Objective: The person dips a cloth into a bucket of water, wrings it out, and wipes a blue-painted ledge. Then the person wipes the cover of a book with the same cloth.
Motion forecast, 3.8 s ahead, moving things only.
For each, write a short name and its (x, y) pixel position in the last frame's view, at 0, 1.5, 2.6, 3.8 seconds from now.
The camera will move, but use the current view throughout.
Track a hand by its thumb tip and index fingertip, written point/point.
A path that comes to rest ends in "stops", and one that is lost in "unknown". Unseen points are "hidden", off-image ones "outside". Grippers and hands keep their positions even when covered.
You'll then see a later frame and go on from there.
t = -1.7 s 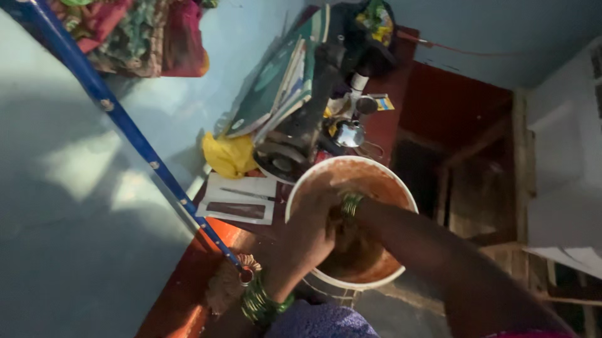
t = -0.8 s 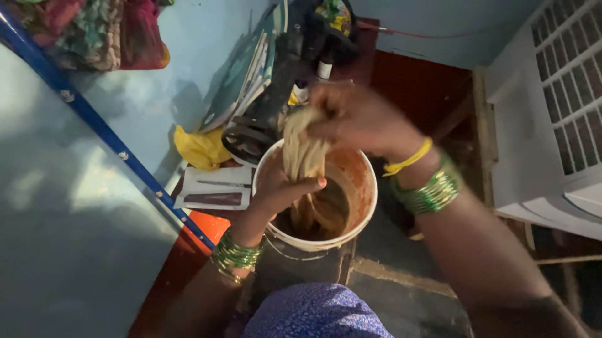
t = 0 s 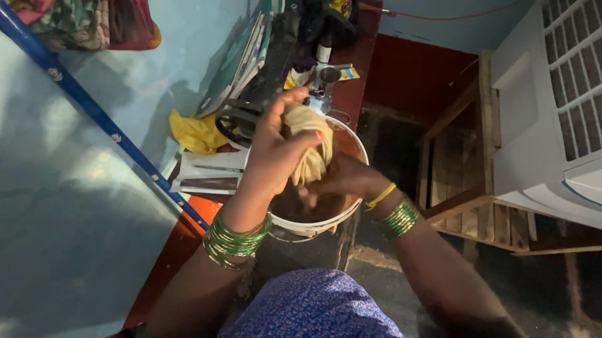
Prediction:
beige cleaning cloth: (309, 146) (320, 146) (328, 178) (334, 157)
left hand: (319, 134)/(307, 90) (320, 155)/(313, 114) (321, 163)/(319, 155) (324, 149)/(326, 132)
right hand: (307, 196)/(300, 170) (313, 180)/(306, 167) (321, 195)/(316, 165) (326, 185)/(316, 167)

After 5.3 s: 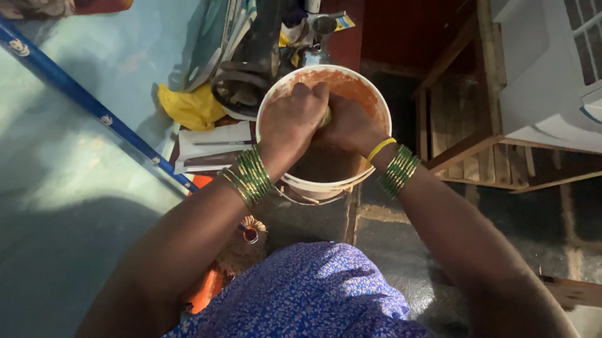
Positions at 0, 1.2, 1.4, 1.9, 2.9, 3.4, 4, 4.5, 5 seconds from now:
beige cleaning cloth: (325, 118) (317, 248) (318, 248) (298, 303) outside outside outside outside outside
left hand: (311, 103)/(314, 91) (319, 243)/(296, 205) (327, 255)/(295, 214) (292, 327)/(255, 293) outside outside outside outside outside
right hand: (312, 141)/(314, 101) (349, 225)/(345, 208) (341, 270)/(338, 234) (332, 259)/(345, 261) outside outside outside outside outside

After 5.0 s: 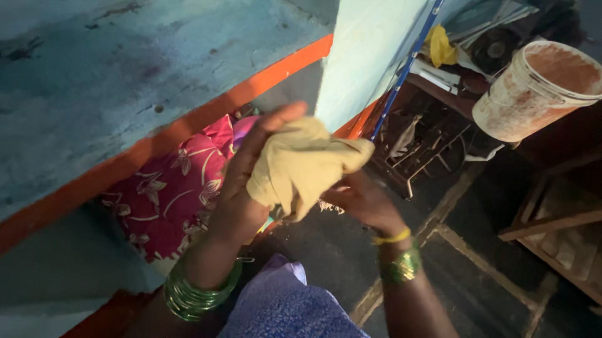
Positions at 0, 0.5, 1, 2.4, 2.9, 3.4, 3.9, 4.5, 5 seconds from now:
beige cleaning cloth: (301, 164) (221, 69) (176, 89) (241, 75) (206, 69) (85, 115) (188, 56) (233, 30) (155, 34)
left hand: (288, 164)/(293, 119) (131, 89)/(97, 30) (87, 102)/(88, 69) (245, 111)/(233, 73) (201, 116)/(202, 86) (66, 152)/(62, 130) (198, 83)/(186, 57) (234, 46)/(225, 17) (156, 68)/(157, 47)
right hand: (329, 189)/(334, 151) (302, 77)/(327, 40) (240, 59)/(230, 42) (255, 103)/(251, 84) (207, 92)/(211, 62) (80, 124)/(71, 77) (199, 69)/(203, 43) (234, 47)/(249, 25) (172, 65)/(171, 35)

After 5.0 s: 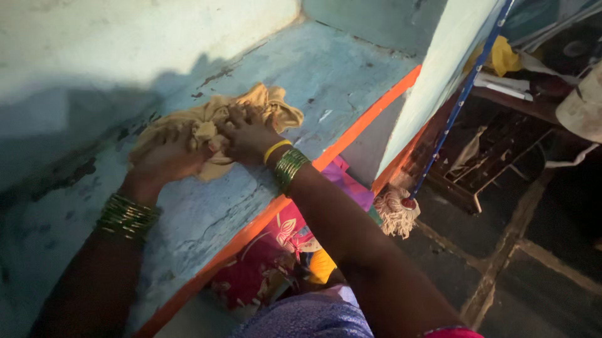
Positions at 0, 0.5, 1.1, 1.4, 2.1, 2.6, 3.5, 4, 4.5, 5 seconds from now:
beige cleaning cloth: (209, 127) (216, 97) (234, 34) (234, 28) (299, 25) (324, 54) (302, 104) (262, 121) (201, 160) (157, 168)
left hand: (213, 157)/(209, 136) (227, 111)/(200, 90) (238, 49)/(219, 29) (238, 40)/(221, 24) (301, 46)/(288, 23) (324, 74)/(318, 50) (298, 131)/(286, 95) (258, 154)/(243, 117) (173, 193)/(169, 178) (126, 204)/(127, 197)
right hand: (228, 152)/(222, 124) (243, 109)/(231, 88) (251, 38)/(245, 22) (248, 29)/(245, 12) (318, 37)/(318, 27) (346, 68)/(347, 52) (309, 133)/(329, 98) (269, 151)/(289, 114) (205, 192)/(210, 160) (161, 202)/(163, 173)

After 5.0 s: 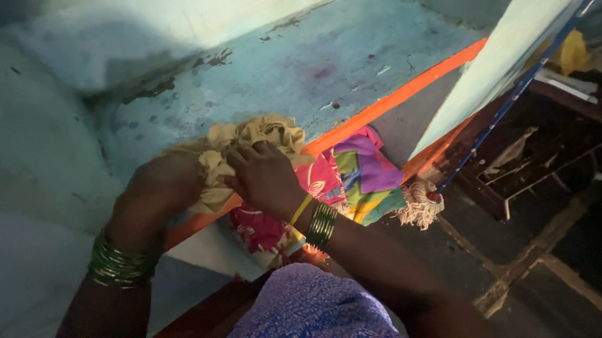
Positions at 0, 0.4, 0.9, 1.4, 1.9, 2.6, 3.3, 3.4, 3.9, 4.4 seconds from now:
beige cleaning cloth: (226, 152) (249, 102) (273, 100) (241, 67) (124, 110) (185, 169) (197, 205) (198, 197) (23, 113) hidden
left hand: (198, 180)/(198, 174) (221, 80)/(190, 56) (283, 100)/(280, 72) (244, 64)/(239, 40) (175, 97)/(162, 90) (169, 163)/(158, 157) (198, 184)/(184, 181) (197, 161)/(178, 155) (112, 139)/(84, 133) (77, 113)/(43, 105)
right hand: (224, 182)/(229, 157) (255, 79)/(272, 70) (284, 124)/(291, 97) (248, 85)/(251, 63) (180, 118)/(172, 96) (198, 188)/(185, 174) (219, 200)/(206, 190) (215, 185)/(206, 176) (131, 203)/(112, 189) (101, 158)/(84, 145)

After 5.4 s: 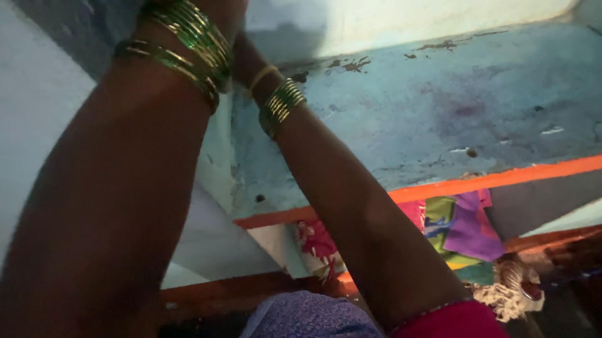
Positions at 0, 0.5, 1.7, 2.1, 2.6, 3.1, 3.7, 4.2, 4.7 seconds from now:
beige cleaning cloth: hidden outside (319, 11) outside outside outside outside outside outside
left hand: (210, 23)/(194, 9) (207, 10)/outside outside outside outside outside outside outside outside
right hand: (216, 59)/(208, 45) (206, 66)/(198, 54) (370, 9)/outside outside outside outside outside outside outside

